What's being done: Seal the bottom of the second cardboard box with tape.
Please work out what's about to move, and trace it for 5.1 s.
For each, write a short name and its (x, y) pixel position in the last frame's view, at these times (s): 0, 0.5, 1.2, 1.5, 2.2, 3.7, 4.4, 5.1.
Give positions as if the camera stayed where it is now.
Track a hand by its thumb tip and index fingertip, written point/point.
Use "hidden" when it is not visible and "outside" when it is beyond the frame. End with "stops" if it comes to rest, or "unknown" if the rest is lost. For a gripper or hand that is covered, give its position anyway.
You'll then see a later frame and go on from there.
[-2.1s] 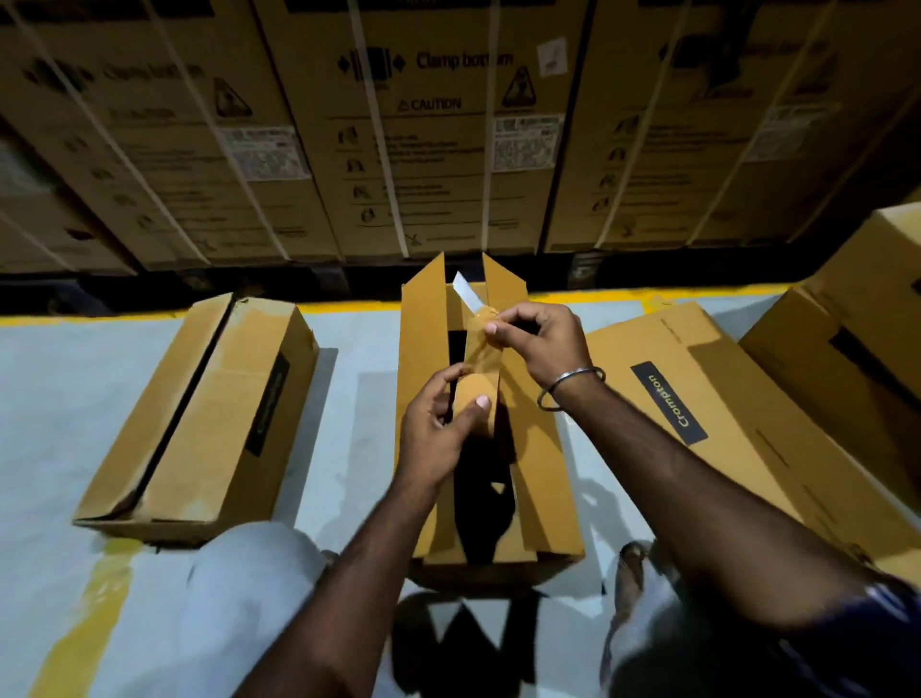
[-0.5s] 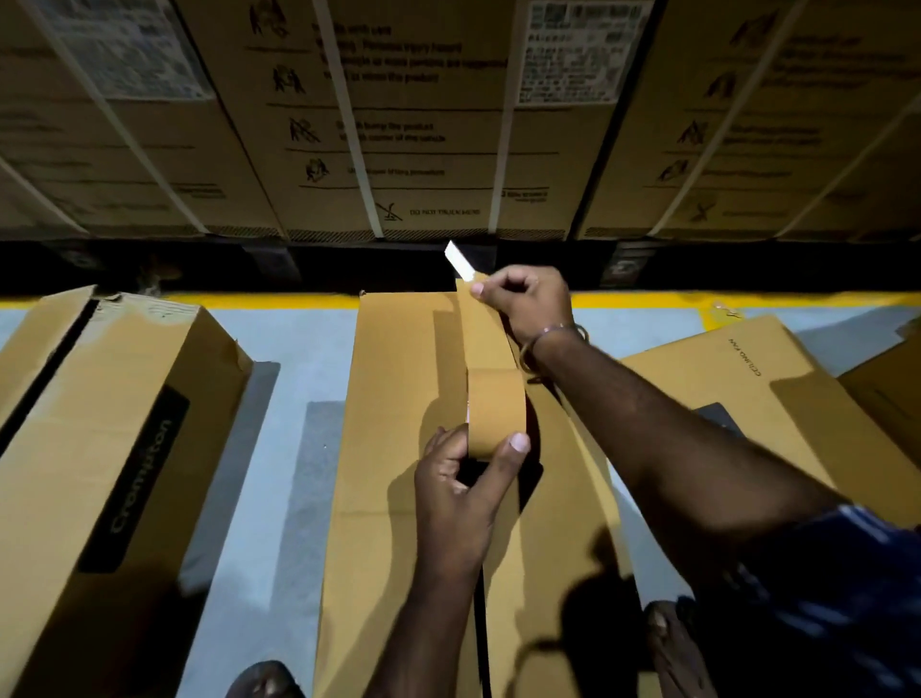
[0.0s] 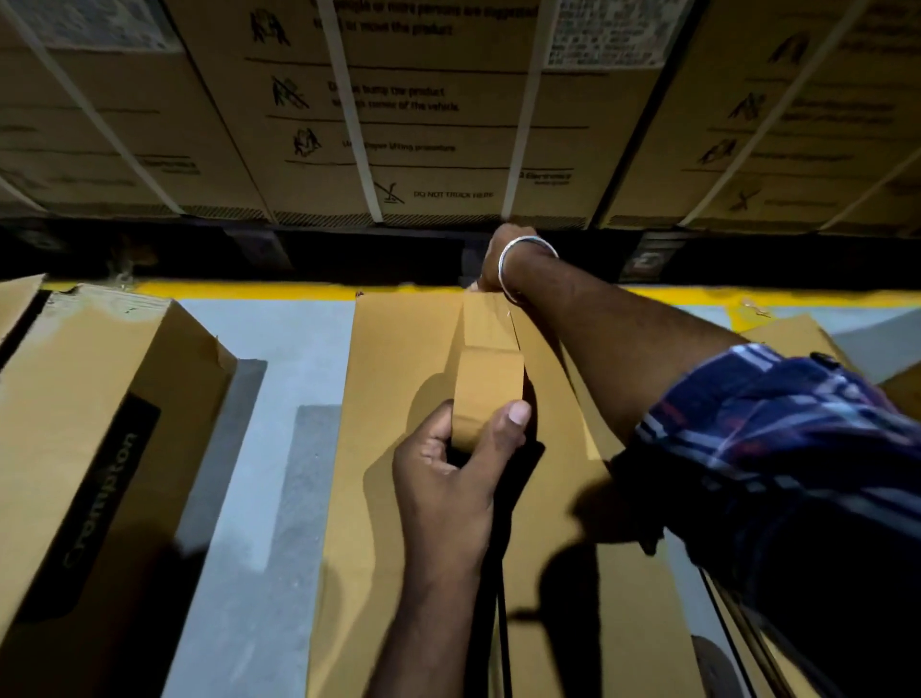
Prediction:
roll of brown packing tape: (488, 396) (489, 401) (503, 410) (522, 584) (513, 580) outside outside outside
cutter blade with tape-wrapped handle: (469, 256) (455, 243) (473, 246) (473, 244) (491, 340) (500, 583) (486, 586) outside
left hand: (523, 410)/(510, 430) (520, 418)/(510, 427) (537, 412)/(528, 426) (539, 549)/(560, 593) (538, 550)/(549, 584) outside outside outside
right hand: (481, 278)/(492, 266) (486, 264)/(471, 256) (472, 282)/(460, 275) (475, 285)/(458, 276) (479, 382)/(468, 382) (493, 639)/(482, 648) (484, 651)/(466, 646) outside

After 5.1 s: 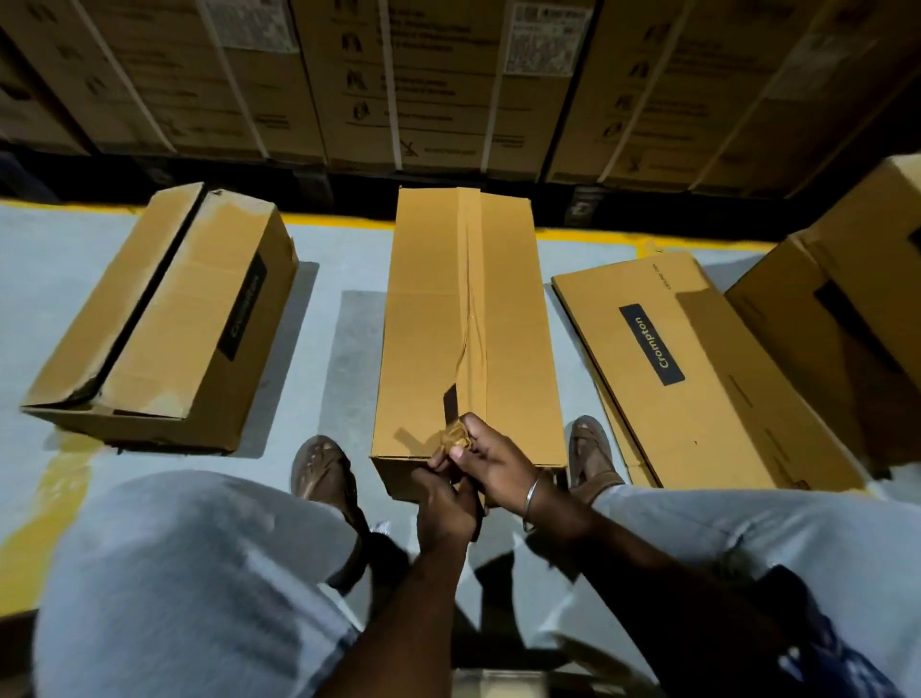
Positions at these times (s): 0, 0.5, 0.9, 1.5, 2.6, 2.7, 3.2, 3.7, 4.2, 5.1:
brown cardboard box: (468, 328) (470, 292) stops
roll of brown packing tape: (466, 504) (459, 455) (452, 491) (455, 487) (454, 491) (438, 496) (418, 499) (403, 359) (414, 368) (412, 371)
cutter blade with tape-wrapped handle: (453, 420) (473, 361) (462, 371) (472, 417) (485, 446) (500, 453) (515, 352) (516, 337) stops
left hand: (470, 472)/(441, 474) (464, 427)/(442, 425) (464, 458)/(446, 467) (462, 448)/(453, 460) (468, 457)/(456, 469) (456, 470)/(445, 481) (443, 464)/(423, 476) (418, 317)/(407, 325) (418, 321)/(408, 338) (415, 323)/(405, 341)
right hand: (450, 442)/(445, 444) (466, 381)/(461, 380) (461, 388)/(453, 385) (476, 425)/(476, 419) (496, 444)/(500, 443) (509, 453)/(514, 452) (527, 357)/(528, 360) (523, 349)/(545, 347) (464, 404)/(456, 392) (448, 428)/(452, 383)

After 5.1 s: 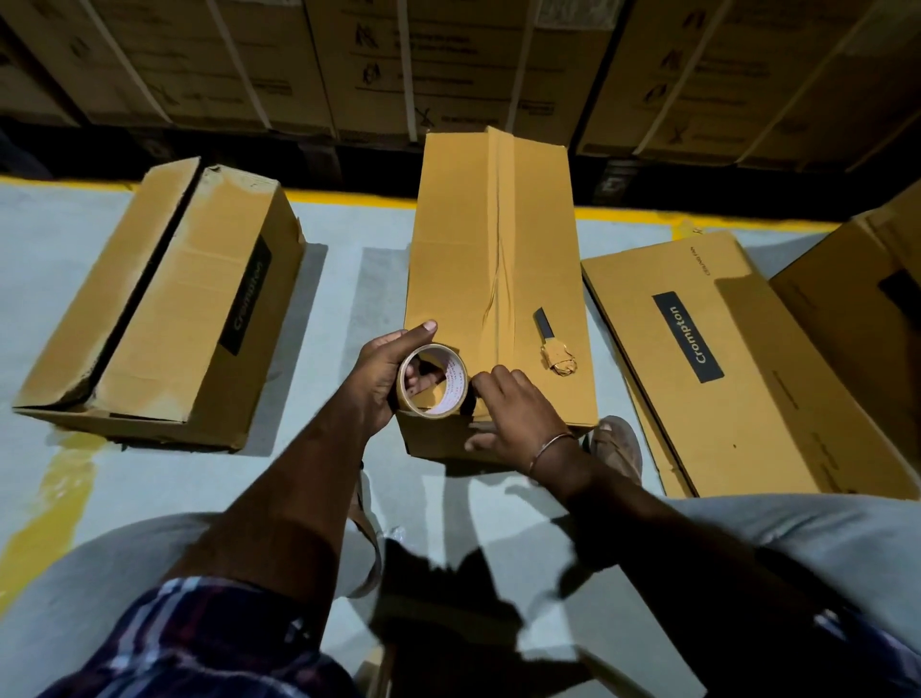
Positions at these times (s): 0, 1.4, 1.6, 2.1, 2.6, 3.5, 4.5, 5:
roll of brown packing tape: (433, 381) (442, 367) (441, 368) (438, 374) (478, 428) (283, 437) (292, 410) (293, 404)
left hand: (437, 327)/(425, 345) (468, 308)/(457, 353) (466, 314)/(443, 340) (445, 329)/(435, 355) (520, 396)/(520, 403) (349, 424)/(324, 426) (345, 407)/(329, 408) (346, 399)/(343, 387)
right hand: (473, 443)/(477, 392) (461, 141)/(487, 132) (473, 170)/(489, 169) (553, 285)/(549, 294) (570, 367)/(559, 376) (666, 437)/(674, 449) (589, 437)/(583, 431) (568, 418)/(572, 405)

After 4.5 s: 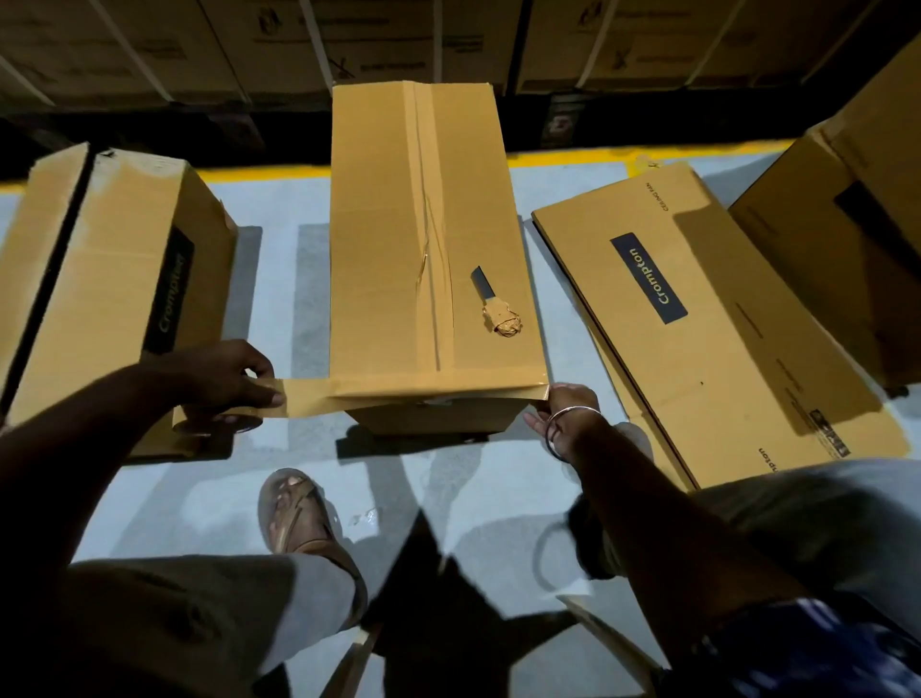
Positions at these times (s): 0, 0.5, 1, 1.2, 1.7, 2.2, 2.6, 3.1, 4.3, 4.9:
cutter blade with tape-wrapped handle: (495, 305) (495, 305) (495, 305) (495, 305) (495, 305) (495, 305) (495, 305) (495, 305) (417, 318) (274, 388)
left hand: (279, 401)/(262, 405) (280, 392)/(275, 380) (280, 397)/(273, 383) (282, 397)/(273, 383) (273, 401)/(265, 386) (278, 395)/(269, 383) (276, 396)/(262, 393) (274, 396)/(258, 397) (262, 391)/(251, 390) (257, 384)/(236, 394)
right hand: (547, 396)/(542, 390) (514, 383)/(518, 368) (519, 393)/(515, 367) (543, 384)/(544, 368) (495, 430)/(493, 428) (516, 407)/(519, 412) (403, 417)/(397, 373) (299, 413)/(294, 358) (419, 335)/(433, 344) (270, 403)/(288, 403)

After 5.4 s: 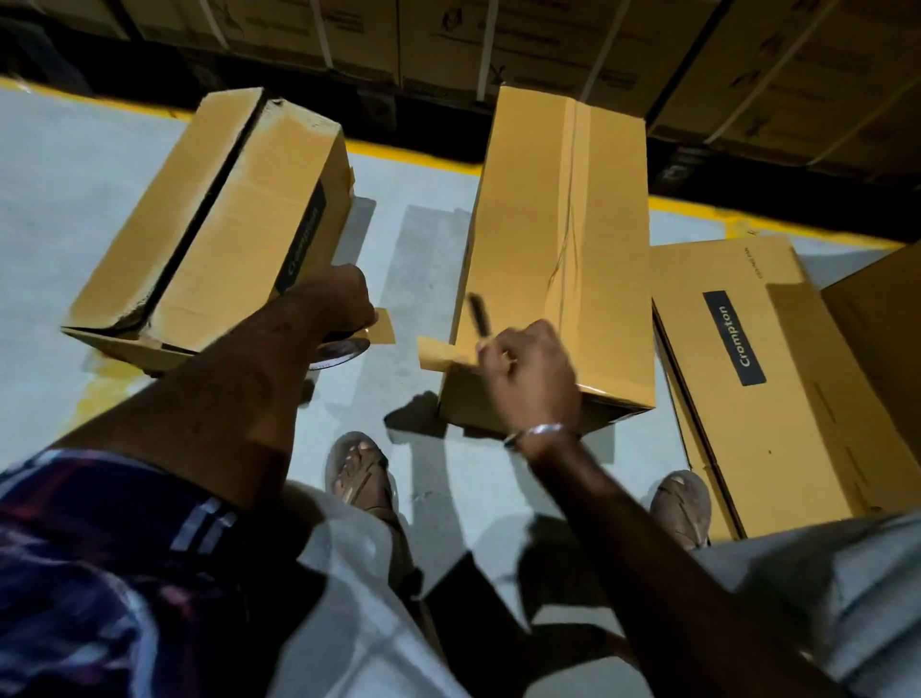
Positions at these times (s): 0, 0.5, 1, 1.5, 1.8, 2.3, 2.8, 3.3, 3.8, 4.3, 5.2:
brown cardboard box: (561, 259) (561, 259) (561, 259) (561, 259) (561, 259) (561, 259) (561, 259) (559, 260) (564, 268) (518, 317) (552, 322)
roll of brown packing tape: (337, 344) (343, 344) (343, 346) (343, 348) (345, 346) (374, 331) (416, 298) (449, 292) (473, 306) (574, 429) (565, 209)
cutter blade with tape-wrapped handle: (484, 331) (545, 298) (543, 302) (543, 302) (543, 302) (551, 294) (572, 278) (638, 277) (669, 285) (658, 254) (618, 410)
left hand: (374, 318)/(354, 319) (382, 315)/(360, 315) (379, 315)/(362, 314) (380, 322)/(362, 317) (384, 320)/(365, 318) (412, 300)/(393, 300) (443, 278)/(425, 255) (486, 278)/(452, 254) (504, 301)/(471, 270) (612, 432)/(574, 420) (544, 237)/(572, 197)
right hand: (490, 340)/(491, 351) (525, 304)/(532, 308) (462, 376)/(474, 375) (464, 330)/(458, 328) (440, 358)/(447, 362) (545, 300)/(554, 293) (574, 292)/(579, 295) (639, 285)/(637, 293) (670, 291)/(662, 298) (667, 261)/(655, 260) (577, 397)/(581, 405)

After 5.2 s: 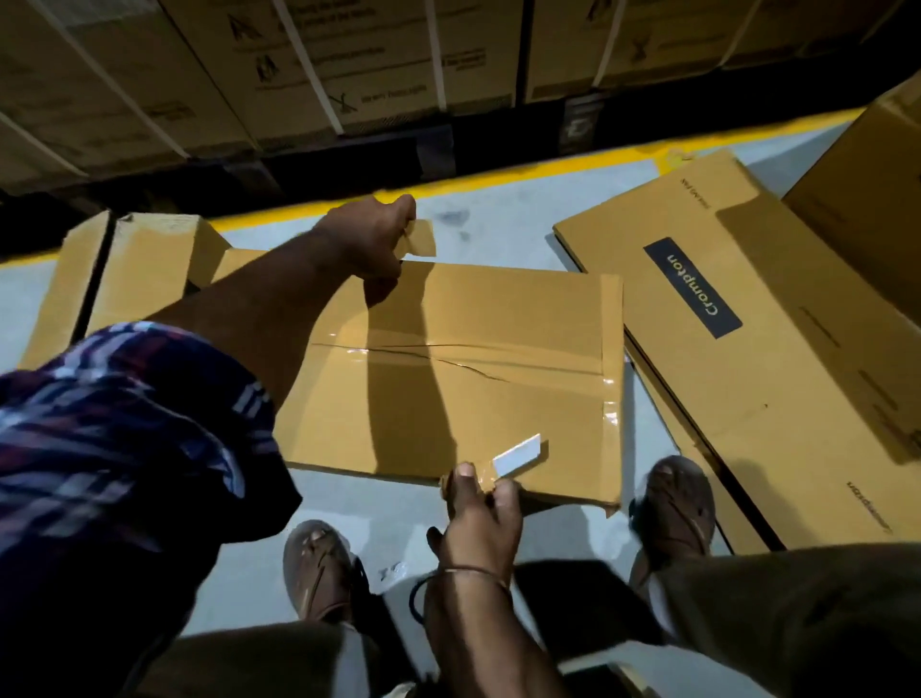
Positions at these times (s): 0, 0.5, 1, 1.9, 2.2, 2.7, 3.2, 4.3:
brown cardboard box: (424, 371) (447, 283) (441, 313) (446, 258) (437, 264) stops
roll of brown packing tape: (396, 245) (308, 253) (284, 408) (318, 392) (364, 388) (431, 390) (430, 380) (207, 453)
cutter blade with tape-wrapped handle: (501, 465) (554, 228) (591, 371) (582, 293) (550, 207) (491, 289) (513, 270) (753, 284)
left hand: (385, 282)/(397, 229) (334, 241)/(308, 215) (320, 396)/(297, 393) (356, 378)/(312, 348) (407, 401)/(360, 349) (466, 420)/(435, 356) (467, 413)/(455, 316) (253, 410)/(244, 421)
right hand: (455, 460)/(464, 468) (533, 220)/(549, 230) (556, 379)/(574, 406) (557, 316)/(572, 325) (539, 267)/(556, 266) (469, 346)/(489, 355) (491, 328)/(500, 337) (708, 313)/(744, 321)

